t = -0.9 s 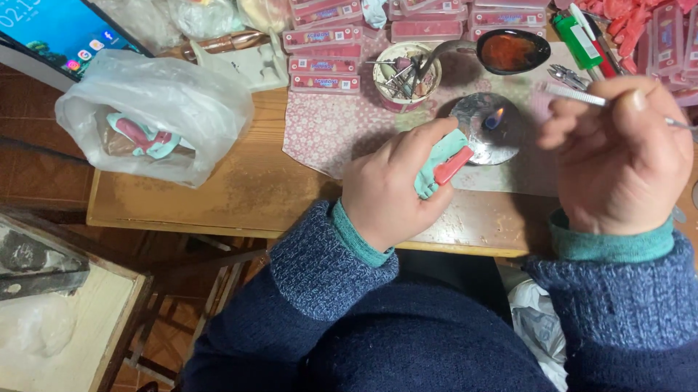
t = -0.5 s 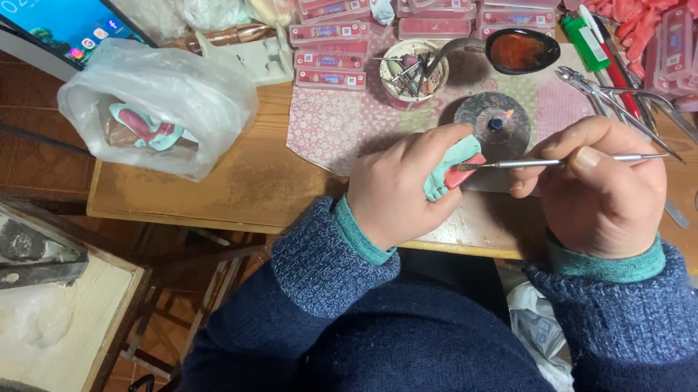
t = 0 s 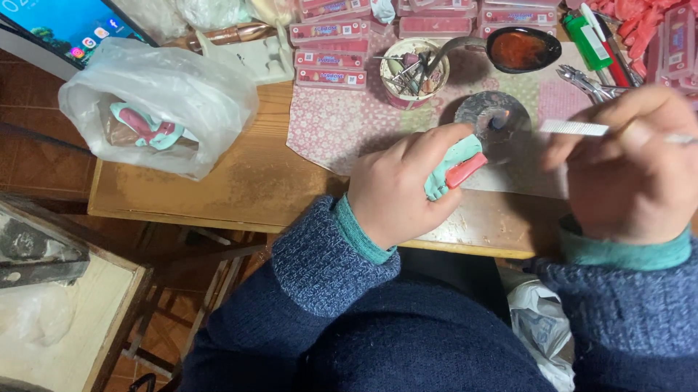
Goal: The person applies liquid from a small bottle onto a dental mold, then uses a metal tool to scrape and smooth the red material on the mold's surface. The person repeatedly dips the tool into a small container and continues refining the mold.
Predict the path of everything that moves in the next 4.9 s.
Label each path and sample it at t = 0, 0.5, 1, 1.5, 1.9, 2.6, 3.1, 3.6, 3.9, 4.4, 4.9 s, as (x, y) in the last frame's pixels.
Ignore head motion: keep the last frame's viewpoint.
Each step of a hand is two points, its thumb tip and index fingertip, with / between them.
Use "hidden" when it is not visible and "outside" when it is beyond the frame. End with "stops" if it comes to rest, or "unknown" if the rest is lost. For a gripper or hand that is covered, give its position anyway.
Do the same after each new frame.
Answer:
metal wax carving tool: (616, 132) (616, 73) (562, 148) (637, 95) (613, 71) (567, 145) (613, 73) (584, 127) (567, 145) (608, 126) (612, 75)
right hand: (623, 133)/(604, 150) (642, 78)/(611, 88) (598, 134)/(563, 157) (657, 102)/(624, 120) (643, 67)/(610, 85) (599, 140)/(569, 156) (651, 76)/(612, 87) (646, 112)/(596, 136) (607, 136)/(573, 156) (641, 130)/(606, 146) (655, 83)/(608, 92)

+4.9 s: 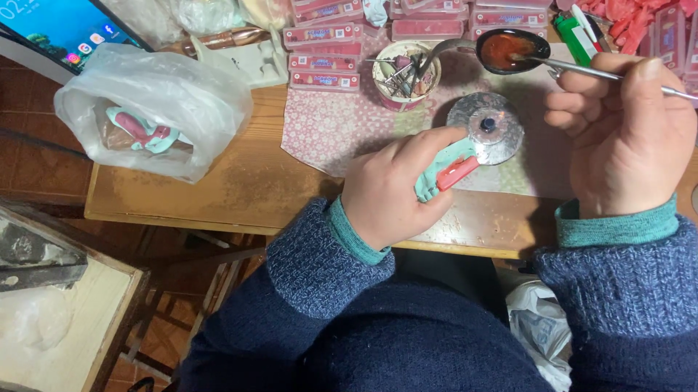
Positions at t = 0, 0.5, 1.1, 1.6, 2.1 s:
metal wax carving tool: (605, 75) (566, 149) (582, 145) (604, 86) (574, 150)
right hand: (648, 83)/(602, 92) (613, 137)/(574, 161) (614, 142)/(581, 160) (639, 91)/(591, 98) (637, 142)/(582, 163)

